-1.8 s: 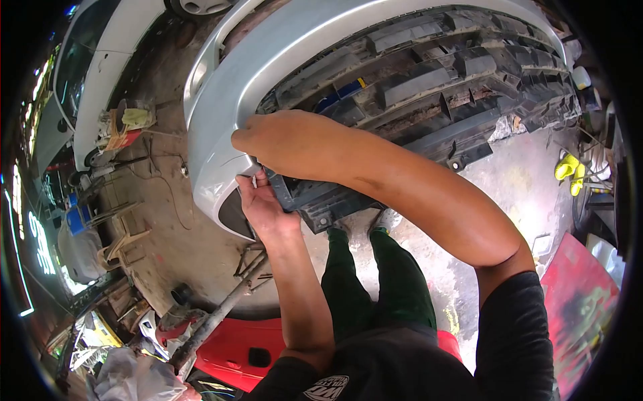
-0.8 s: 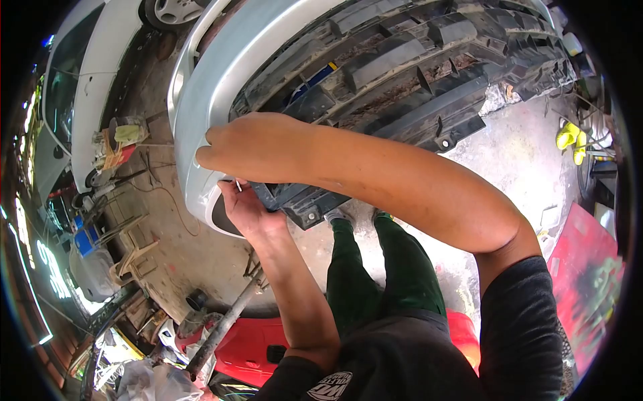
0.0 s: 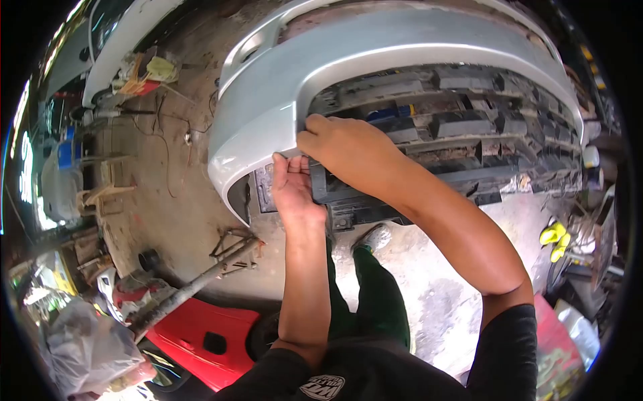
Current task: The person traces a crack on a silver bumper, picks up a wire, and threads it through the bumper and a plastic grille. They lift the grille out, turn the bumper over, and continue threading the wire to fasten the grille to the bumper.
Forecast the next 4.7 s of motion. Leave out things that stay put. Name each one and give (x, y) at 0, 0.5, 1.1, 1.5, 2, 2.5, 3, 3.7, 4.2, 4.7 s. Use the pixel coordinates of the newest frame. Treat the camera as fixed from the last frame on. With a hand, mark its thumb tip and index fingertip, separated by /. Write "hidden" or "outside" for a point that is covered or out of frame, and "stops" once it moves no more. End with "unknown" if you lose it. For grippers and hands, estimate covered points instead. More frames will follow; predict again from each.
short thin wire: hidden hidden (296, 168) (298, 165) (299, 166) (300, 167) hidden hidden hidden (478, 226)
left hand: (275, 153)/(292, 143) (272, 155)/(281, 151) (272, 157)/(290, 149) (268, 157)/(282, 145) (270, 157)/(288, 147) (270, 157)/(285, 150) (276, 158)/(290, 154) (315, 174)/(315, 161) (314, 176)/(314, 170) (476, 244)/(476, 213)
right hand: (317, 155)/(314, 147) (316, 152)/(317, 146) (303, 152)/(311, 153) (308, 151)/(316, 149) (307, 156)/(310, 151) (310, 157)/(313, 155) (308, 157)/(315, 155) (369, 192)/(363, 184) (375, 172)/(363, 175) (520, 187)/(505, 184)

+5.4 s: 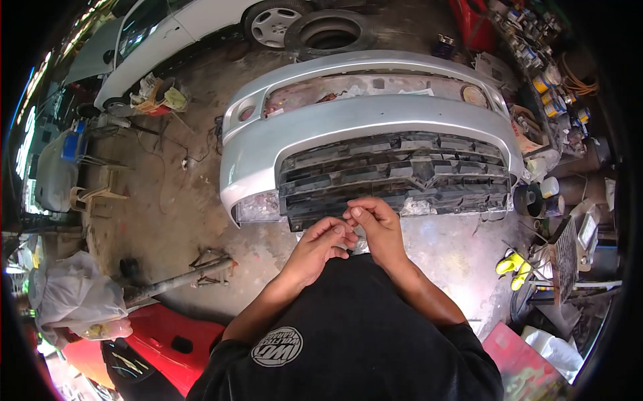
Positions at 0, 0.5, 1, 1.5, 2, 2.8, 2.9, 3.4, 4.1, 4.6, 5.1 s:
short thin wire: (349, 223) (352, 231) (356, 227) (359, 224) (347, 225) (308, 214) (300, 215) (302, 217) (322, 197) (292, 149) hidden
left hand: (341, 228)/(349, 230) (349, 237)/(352, 243) (349, 231)/(358, 237) (353, 234)/(362, 239) (345, 231)/(344, 242) (298, 222)/(293, 218) (291, 223)/(285, 220) (268, 202)/(271, 200) (264, 190)/(268, 192) (247, 179)/(251, 177) (237, 174)/(243, 174)
right hand: (356, 211)/(349, 205) (357, 222)/(352, 215) (363, 215)/(359, 209) (368, 206)/(363, 203) (356, 213)/(352, 211) (323, 200)/(321, 197) (314, 203)/(313, 200) (304, 214)/(305, 210) (328, 199)/(325, 195) (293, 156)/(296, 156) (268, 161)/(271, 161)

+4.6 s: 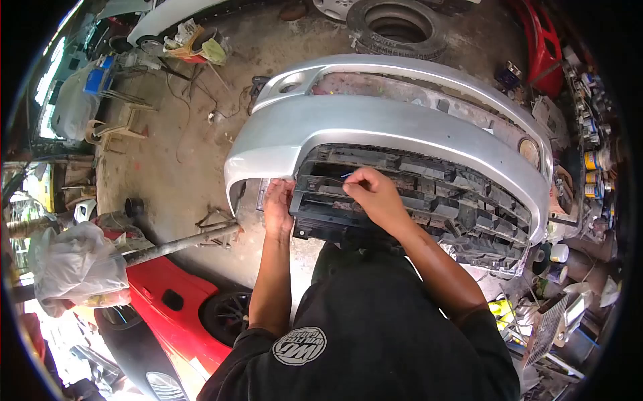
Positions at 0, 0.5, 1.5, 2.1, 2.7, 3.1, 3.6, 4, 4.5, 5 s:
short thin wire: (346, 177) hidden hidden (295, 172) (294, 186) (299, 191) (306, 192) hidden hidden hidden
left hand: (281, 181)/(285, 179) (271, 173)/(279, 174) (272, 173)/(278, 173) (274, 173)/(278, 165) (285, 186)/(284, 178) (293, 193)/(289, 178) (303, 193)/(302, 186) (303, 189)/(306, 182) (312, 188)/(317, 187) (310, 184)/(318, 188)
right hand: (346, 187)/(348, 187) (313, 176)/(316, 177) (314, 174)/(316, 175) (307, 177)/(309, 177) (298, 187)/(300, 183) (301, 197)/(310, 190) (308, 195)/(311, 191) (304, 191)/(310, 191) (309, 190)/(312, 192) (310, 193)/(312, 194)

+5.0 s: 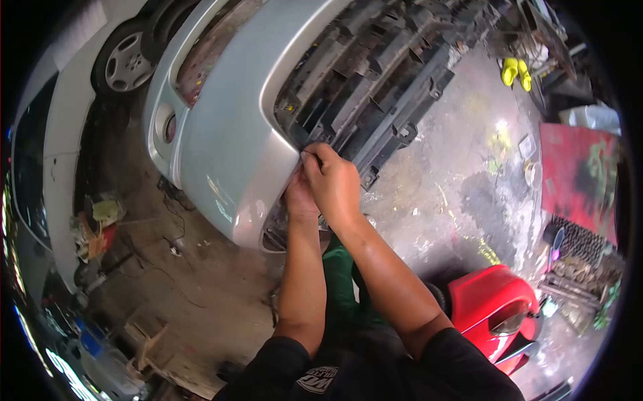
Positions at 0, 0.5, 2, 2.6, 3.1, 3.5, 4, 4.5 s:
left hand: (293, 160)/(305, 151) (298, 161)/(313, 156) (306, 157)/(309, 154) (310, 161)/(312, 156) (304, 164)/(311, 157) (307, 162)/(311, 159) (309, 166)/(316, 169) (288, 175)/(292, 167)
right hand: (309, 153)/(310, 153) (302, 158)/(307, 159) (316, 174)/(316, 174) (313, 174)/(311, 170) (315, 173)/(312, 170) (317, 174)/(314, 171) stops

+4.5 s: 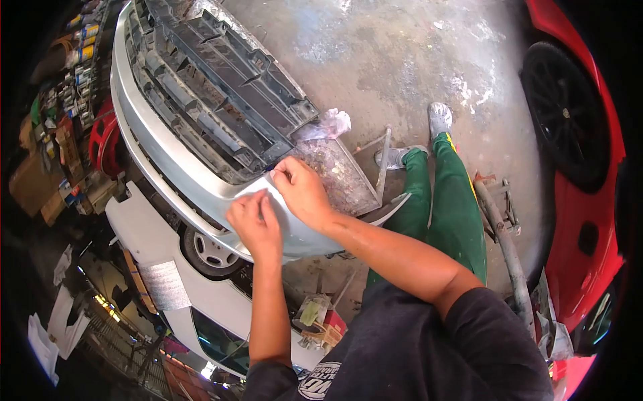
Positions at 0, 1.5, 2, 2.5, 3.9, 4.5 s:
left hand: (267, 200)/(262, 194) (288, 207)/(268, 181) (279, 200)/(264, 176) (282, 202)/(266, 179) (255, 204)/(249, 185) (254, 205)/(247, 186)
right hand: (275, 172)/(281, 172) (275, 169)/(273, 170) (270, 172)/(268, 173) (272, 172)/(268, 171) (270, 171)/(273, 168) (263, 172)/(270, 166)

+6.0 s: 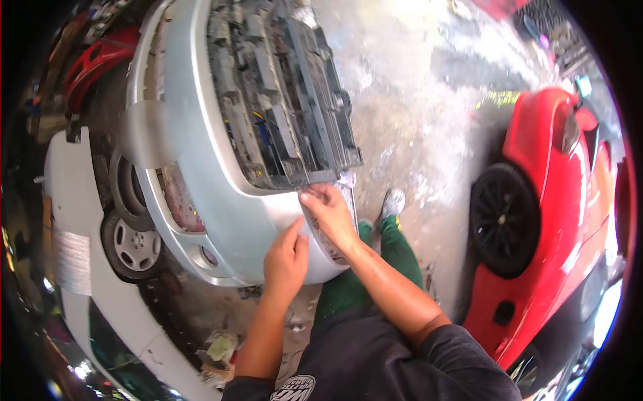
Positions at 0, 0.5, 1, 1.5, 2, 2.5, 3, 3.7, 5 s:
silver bumper with black grille: (201, 100) (201, 100) (201, 100) (194, 47) (157, 33) (134, 18) hidden hidden hidden
left hand: (303, 238)/(300, 222) (321, 304)/(309, 294) (302, 258)/(294, 265) (161, 130)/(178, 148) (115, 130)/(135, 155) (82, 108)/(98, 131) unknown
right hand: (305, 196)/(309, 190) (372, 104)/(371, 105) outside/(304, 12) outside/(263, 3) outside outside unknown

